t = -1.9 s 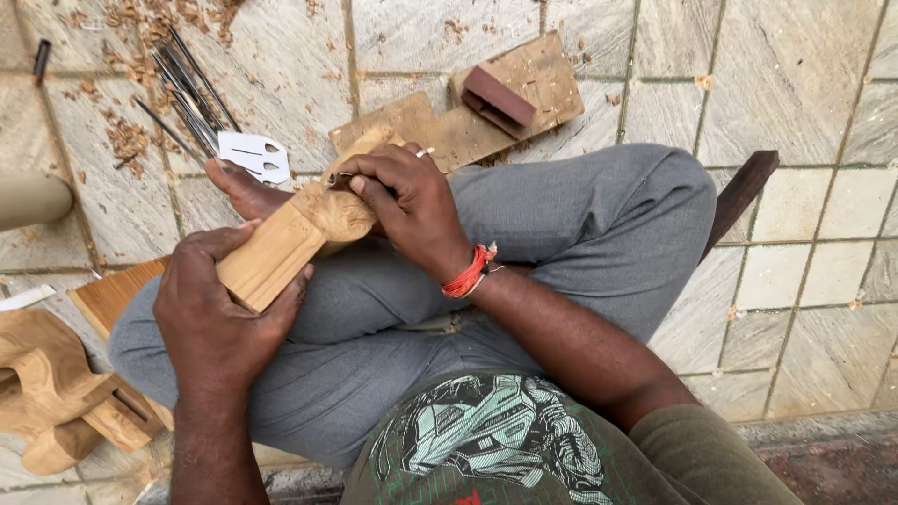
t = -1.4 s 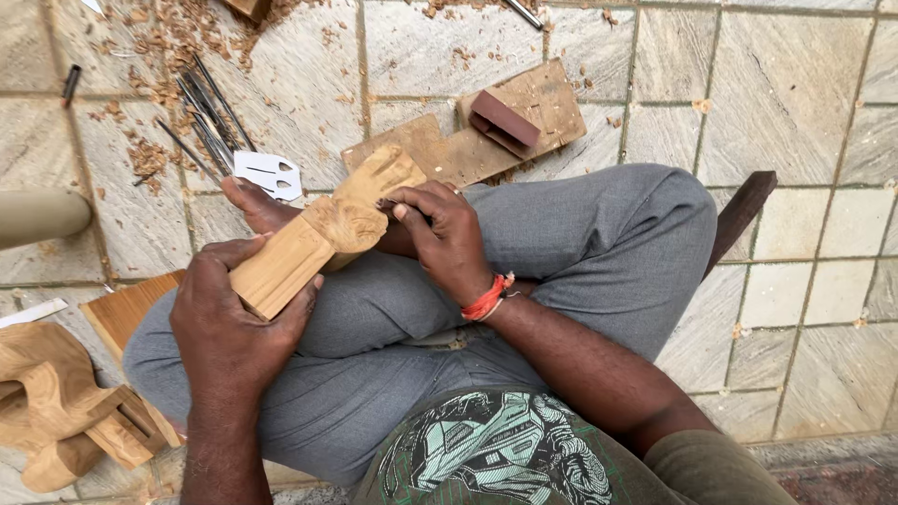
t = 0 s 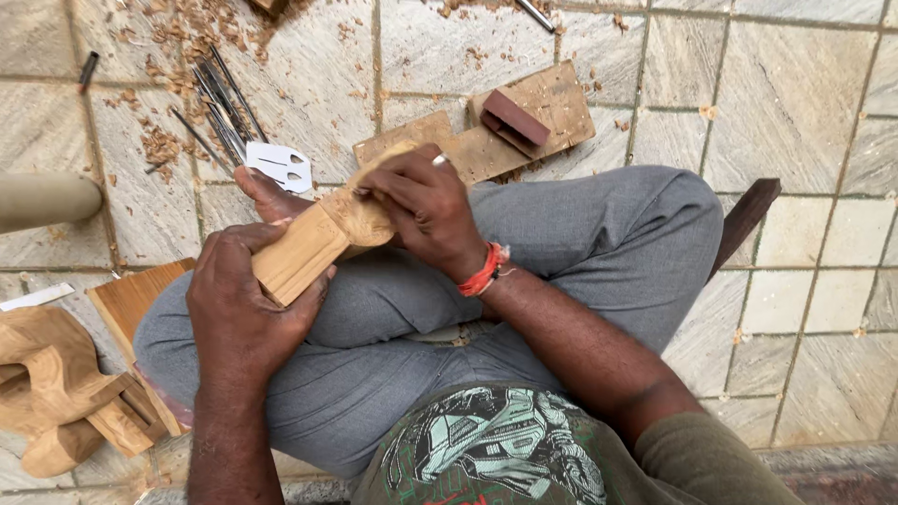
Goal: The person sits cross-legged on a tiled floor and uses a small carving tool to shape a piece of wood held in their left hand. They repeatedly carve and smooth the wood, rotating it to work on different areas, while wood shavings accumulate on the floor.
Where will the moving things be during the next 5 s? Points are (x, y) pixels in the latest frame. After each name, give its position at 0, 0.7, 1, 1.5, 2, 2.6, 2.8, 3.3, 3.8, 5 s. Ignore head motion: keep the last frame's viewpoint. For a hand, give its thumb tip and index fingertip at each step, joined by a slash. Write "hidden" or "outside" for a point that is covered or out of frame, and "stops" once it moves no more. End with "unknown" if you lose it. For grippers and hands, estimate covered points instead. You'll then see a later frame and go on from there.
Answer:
carved wooden paw-shaped furniture leg: (341, 222) (334, 215) (336, 216) (332, 189) (325, 151) (331, 144) (339, 148) (342, 149) (341, 136) (341, 137)
small rolled piece of dark sandpaper: (365, 191) (364, 185) (387, 192) (472, 175) (460, 166) stops
larger folded maroon sandpaper: (515, 122) (515, 122) (515, 122) (506, 122) (505, 99) (369, 174) (362, 171) (361, 160) (366, 158) (369, 166)
left hand: (331, 272)/(275, 237) (325, 267)/(266, 229) (324, 269)/(262, 232) (289, 172)/(237, 173) (215, 38)/(233, 74) (245, 48)/(260, 79) (260, 52)/(263, 83) (269, 58)/(272, 85) (257, 41)/(259, 74) (265, 42)/(263, 65)
right hand: (377, 195)/(368, 183) (376, 193)/(366, 179) (391, 189)/(382, 180) (477, 166)/(483, 151) (516, 100)/(514, 95) (385, 185)/(390, 148) (372, 188)/(376, 143) (375, 181)/(375, 149) (378, 169)/(375, 139) (381, 170)/(373, 146)

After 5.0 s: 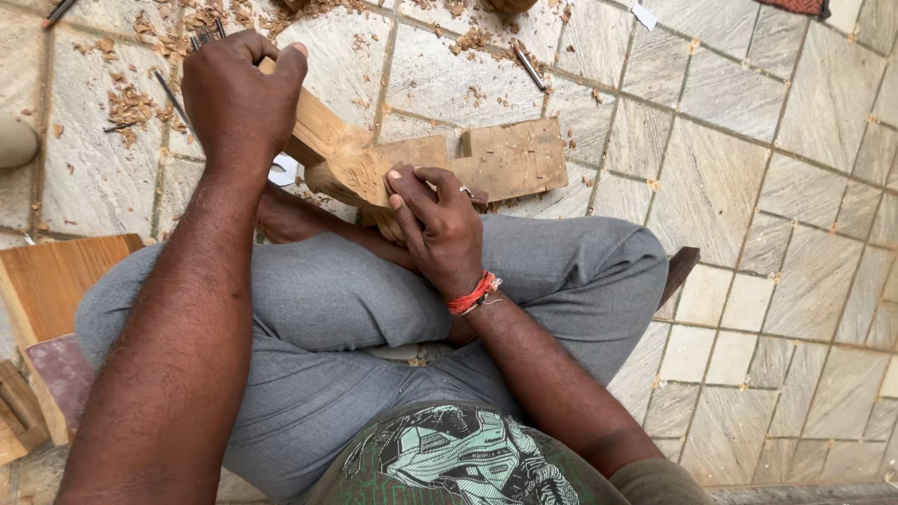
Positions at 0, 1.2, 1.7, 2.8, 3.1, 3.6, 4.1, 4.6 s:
larger folded maroon sandpaper: (394, 182) (388, 171) (390, 198) (382, 169) (378, 170) (363, 154) (370, 166) (365, 152)
left hand: (290, 45)/(281, 66) (299, 66)/(286, 78) (269, 55)/(272, 85) (261, 53)/(274, 91) (257, 51)/(270, 90) (266, 54)/(279, 92) (263, 45)/(269, 78) (264, 41)/(273, 80)
right hand: (390, 190)/(388, 166) (389, 190)/(388, 161) (390, 218)/(391, 192) (388, 191)/(388, 160) (388, 195)/(383, 168) (384, 177)/(369, 149) (385, 187)/(370, 163) (376, 177)/(371, 149)

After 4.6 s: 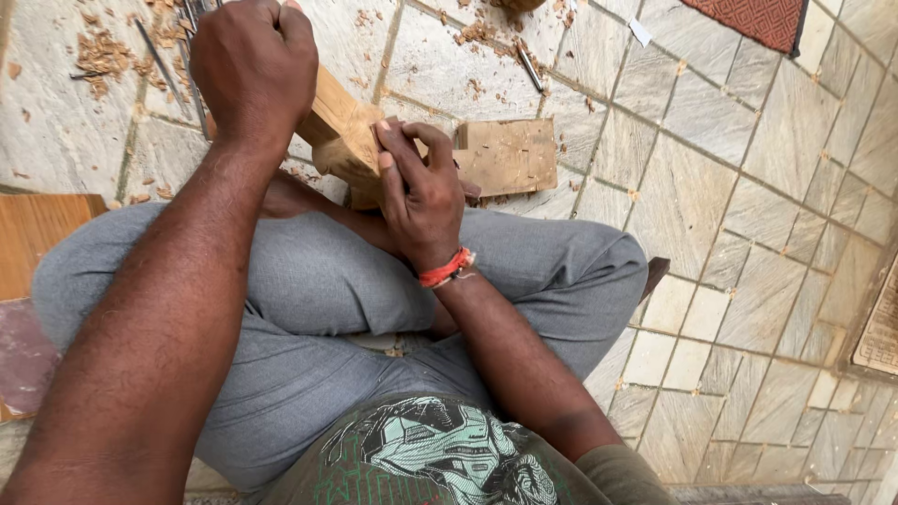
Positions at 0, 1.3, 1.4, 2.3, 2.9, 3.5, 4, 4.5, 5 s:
carved wooden paw-shaped furniture leg: (345, 132) (351, 137) (352, 141) (353, 146) (359, 153) (404, 211) (399, 183) (404, 187) (415, 208)
larger folded maroon sandpaper: (383, 133) (390, 133) (384, 132) (372, 123) (393, 153) (427, 170) (416, 188) (412, 173) (415, 164)
left hand: (277, 14)/(282, 55) (285, 26)/(286, 69) (288, 24)/(293, 66) (301, 33)/(301, 74) (321, 30)/(312, 83) (388, 180)/(384, 144) (379, 151)/(377, 146) (384, 186)/(386, 178) (385, 186)/(393, 180)
right hand: (385, 161)/(383, 133) (389, 166)/(386, 135) (386, 157)/(382, 127) (388, 149)/(378, 124) (393, 174)/(387, 149) (439, 187)/(434, 157) (421, 203)/(420, 172) (409, 196)/(409, 168) (418, 181)/(416, 147)

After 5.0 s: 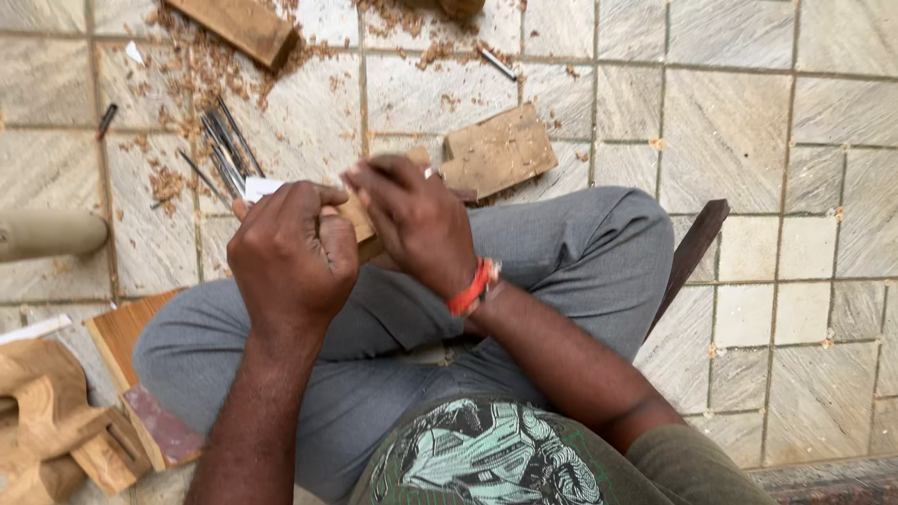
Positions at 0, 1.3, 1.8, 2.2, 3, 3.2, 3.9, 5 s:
carved wooden paw-shaped furniture leg: (359, 222) (328, 221) (319, 223) (321, 229) (312, 222) (324, 222) (313, 213) (321, 174)
larger folded maroon sandpaper: (355, 182) (364, 228) (331, 185) (323, 186) (332, 214) (321, 173) (320, 179) (384, 203)
left hand: (321, 211)/(331, 203) (268, 222)/(283, 214) (255, 228)/(275, 224) (260, 212)/(278, 209) (255, 214)/(273, 206) (266, 220)/(285, 217) (267, 210)/(283, 202) (229, 82)/(248, 82)
right hand: (364, 196)/(351, 168) (369, 269)/(358, 218) (352, 244)/(333, 191) (326, 271)/(327, 186) (322, 303)/(327, 201) (315, 275)/(327, 178) (376, 253)/(327, 180) (392, 193)/(391, 184)

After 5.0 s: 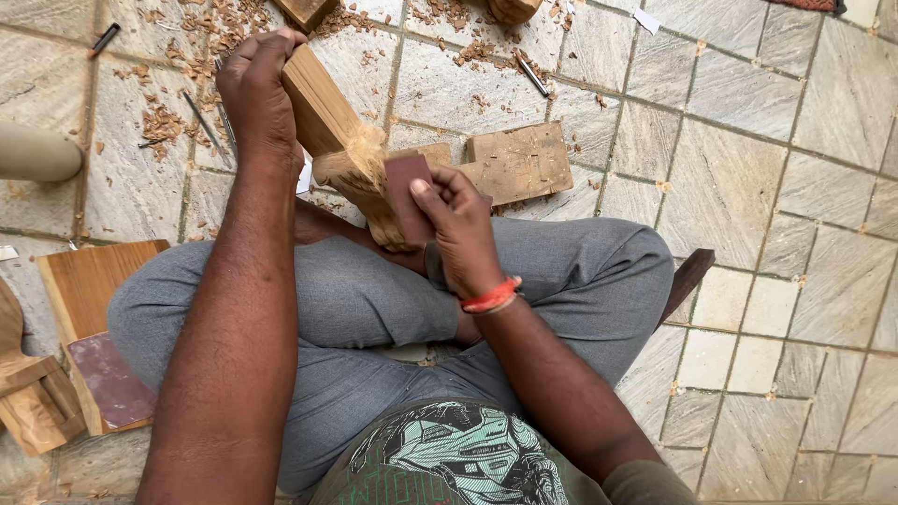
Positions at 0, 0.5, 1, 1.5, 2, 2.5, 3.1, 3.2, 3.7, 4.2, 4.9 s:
larger folded maroon sandpaper: (410, 194) (386, 161) (378, 175) (379, 162) (383, 186) (368, 151) (397, 181) (400, 181) (396, 153) (394, 155) (402, 172)
left hand: (280, 38)/(297, 42) (273, 43)/(295, 48) (263, 38)/(286, 49) (274, 52)/(295, 69) (259, 44)/(284, 50) (262, 60)/(286, 65) (274, 54)/(297, 54) (277, 56)/(300, 53) (281, 67)/(301, 64) (279, 57)/(300, 56) (278, 62)/(298, 64)
right hand: (422, 186)/(419, 175) (392, 154)/(394, 142) (383, 169)/(386, 138) (391, 164)/(393, 131) (389, 174)/(381, 148) (373, 156)/(368, 134) (401, 190)/(406, 162) (402, 193)/(403, 167) (405, 169)/(405, 145) (395, 168)/(387, 140) (399, 175)/(396, 149)

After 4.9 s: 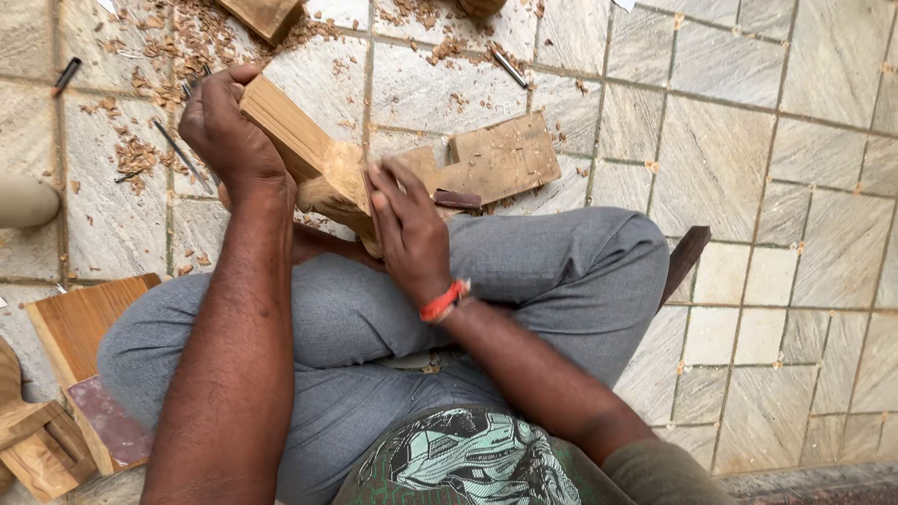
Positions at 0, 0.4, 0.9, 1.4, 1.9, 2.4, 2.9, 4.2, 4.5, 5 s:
carved wooden paw-shaped furniture leg: (330, 166) (333, 171) (330, 171) (337, 164) (359, 154) (382, 158) (386, 163) (380, 161) stops
larger folded maroon sandpaper: (373, 185) (377, 210) (351, 152) (445, 205) (381, 191) (376, 171) (377, 161) (372, 169) (378, 165) (370, 158)
left hand: (230, 77)/(252, 78) (228, 75)/(253, 72) (232, 86)/(257, 81) (230, 60)/(262, 68) (314, 20)/(308, 69) (351, 33)/(341, 75) (349, 42)/(344, 75) (348, 32)/(341, 67) (347, 26)/(343, 59) (348, 33)/(347, 62)
right hand: (370, 188)/(366, 161) (377, 211)/(373, 184) (363, 165)/(353, 142) (450, 199)/(444, 176) (385, 198)/(370, 174) (395, 197)/(370, 161) (405, 194)/(374, 154) (390, 196)/(364, 154) (403, 192)/(376, 154) (392, 186)/(366, 142)

